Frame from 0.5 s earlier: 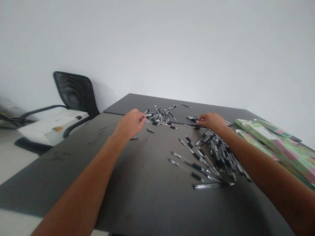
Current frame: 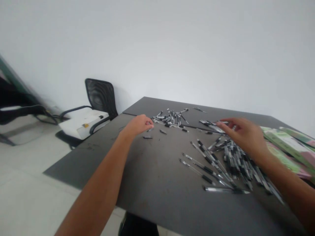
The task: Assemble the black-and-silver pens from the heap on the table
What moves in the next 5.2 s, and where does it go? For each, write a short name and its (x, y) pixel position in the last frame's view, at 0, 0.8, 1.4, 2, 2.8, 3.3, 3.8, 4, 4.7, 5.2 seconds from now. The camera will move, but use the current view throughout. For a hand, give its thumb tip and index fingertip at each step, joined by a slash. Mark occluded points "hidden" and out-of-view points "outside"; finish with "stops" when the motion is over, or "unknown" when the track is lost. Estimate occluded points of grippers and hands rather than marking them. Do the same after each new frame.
clear pen barrel with black grip: hidden hidden hidden hidden hidden hidden (174, 127) (176, 126) (193, 126) (202, 140)
thin black ink refill: hidden hidden hidden hidden hidden (156, 112) (158, 111) (159, 110) (168, 111) (195, 132)
left hand: (152, 127)/(152, 127) (149, 124)/(151, 122) (149, 120)/(154, 120) (152, 121)/(155, 122) (175, 119)/(175, 129) (160, 109)/(163, 114) (161, 109)/(163, 114) (162, 110)/(163, 115) (169, 113)/(170, 121) (199, 132)/(204, 134)
right hand: (217, 125)/(220, 122) (203, 138)/(199, 135) (181, 120)/(183, 118) (180, 118)/(182, 116) (175, 125)/(182, 127) (178, 127)/(177, 127) (175, 128)/(176, 127) (177, 128)/(178, 128) (191, 125)/(190, 128) (202, 143)/(197, 140)

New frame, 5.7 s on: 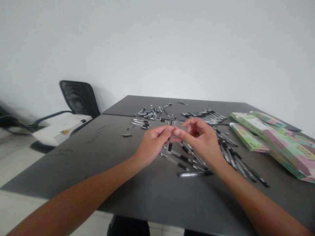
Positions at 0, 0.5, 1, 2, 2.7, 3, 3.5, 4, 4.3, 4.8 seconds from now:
clear pen barrel with black grip: (172, 136) (174, 148) (175, 149) (168, 130) (184, 143) (183, 145) (183, 145) (183, 144) (181, 140) (163, 121)
thin black ink refill: (171, 125) (180, 131) (184, 129) (215, 109) (251, 103) (255, 104) (249, 104) (211, 117) hidden hidden
left hand: (174, 127)/(179, 131) (182, 137)/(185, 144) (182, 143)/(184, 149) (170, 132)/(178, 131) (183, 149)/(182, 154) (183, 150)/(182, 155) (183, 151)/(180, 157) (183, 150)/(178, 159) (181, 146)/(174, 157) (166, 126)/(167, 132)
right hand: (176, 130)/(181, 126) (182, 135)/(170, 133) (187, 127)/(181, 129) (219, 104)/(214, 109) (256, 98)/(251, 101) (263, 97)/(254, 103) (254, 98)/(249, 102) (216, 113)/(213, 109) (246, 101)/(220, 100) (202, 135)/(208, 137)

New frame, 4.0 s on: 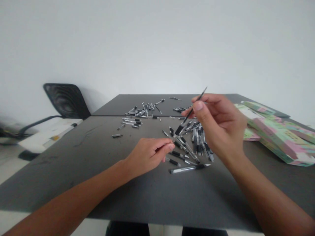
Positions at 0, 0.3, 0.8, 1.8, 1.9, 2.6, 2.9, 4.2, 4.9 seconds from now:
clear pen barrel with black grip: (173, 139) (170, 135) (151, 118) (157, 124) (157, 124) (163, 129) (162, 129) (164, 132) (166, 133)
left hand: (172, 146)/(168, 155) (170, 141)/(164, 154) (154, 123)/(156, 129) (159, 129)/(158, 134) (160, 130)/(158, 135) (165, 136)/(161, 141) (164, 135)/(161, 141) (166, 138)/(162, 143) (166, 138)/(162, 144)
right hand: (197, 102)/(195, 99) (228, 87)/(204, 89) (193, 129)/(199, 130) (212, 155)/(208, 153) (211, 156)/(207, 154) (205, 143)/(204, 140) (204, 144)/(205, 142) (207, 151)/(200, 143) (200, 142)/(198, 139)

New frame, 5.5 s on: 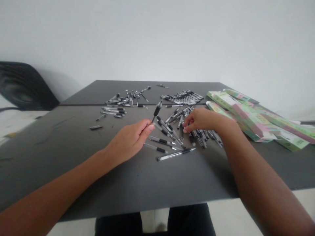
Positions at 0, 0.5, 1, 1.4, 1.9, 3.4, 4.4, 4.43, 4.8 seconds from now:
clear pen barrel with black grip: (153, 120) (151, 119) (152, 119) (155, 121) (154, 122) (161, 126) stops
silver cone pen tip: hidden hidden hidden (175, 103) (160, 101) (171, 92) (168, 96) (168, 96) (165, 99)
left hand: (152, 127)/(149, 132) (151, 125)/(147, 133) (151, 125)/(148, 133) (154, 127)/(152, 135) (155, 127)/(151, 138) (160, 135)/(157, 146) stops
right hand: (186, 131)/(186, 128) (187, 131)/(188, 130) (183, 122)/(183, 122) (174, 99)/(172, 101) (160, 106)/(161, 101) (170, 93)/(177, 93) (169, 96)/(178, 92) (168, 96)/(178, 92) (165, 99)/(174, 95)

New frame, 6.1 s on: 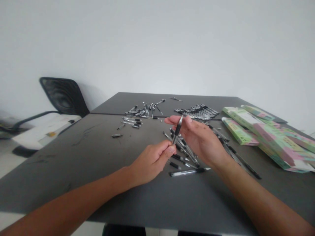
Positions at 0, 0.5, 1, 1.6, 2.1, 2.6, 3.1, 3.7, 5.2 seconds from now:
clear pen barrel with black grip: (175, 139) (175, 140) (176, 142) (176, 141) (175, 140) (176, 140) (175, 140) (159, 137) (155, 137)
silver cone pen tip: (181, 119) (181, 121) (183, 123) (182, 123) (180, 120) (181, 120) (180, 120) (161, 115) (157, 121)
left hand: (175, 148)/(172, 159) (176, 148)/(174, 159) (177, 149)/(175, 160) (176, 149)/(173, 160) (176, 148)/(174, 159) (177, 148)/(174, 161) (175, 147)/(174, 158) (165, 132)/(168, 136) (160, 131)/(157, 139)
right hand: (187, 117)/(172, 119) (185, 119)/(171, 118) (184, 121)/(174, 121) (182, 122)/(172, 122) (179, 124)/(172, 123) (181, 123)/(175, 122) (180, 123)/(173, 121) (179, 126)/(178, 118) (191, 138)/(187, 135)

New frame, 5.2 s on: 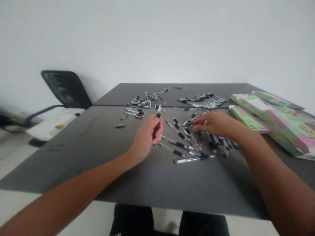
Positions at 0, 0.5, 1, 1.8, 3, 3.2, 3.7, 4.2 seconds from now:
clear pen barrel with black grip: (157, 125) (156, 125) (160, 126) (164, 129) (167, 132) (168, 132) (170, 133) (171, 135)
silver cone pen tip: (159, 108) (158, 107) (164, 111) (169, 117) (173, 121) (173, 121) (177, 124) (179, 126)
left hand: (162, 118)/(160, 127) (161, 118)/(159, 126) (165, 122)/(163, 130) (169, 127)/(166, 134) (174, 130)/(169, 139) (173, 130)/(169, 140) (173, 132)/(170, 142) (174, 133)/(172, 145)
right hand: (195, 126)/(192, 124) (195, 135)/(193, 132) (189, 137)/(189, 134) (197, 126)/(194, 124) (204, 125)/(203, 124) (204, 127)/(203, 125) (206, 130)/(203, 128) (200, 119)/(200, 119)

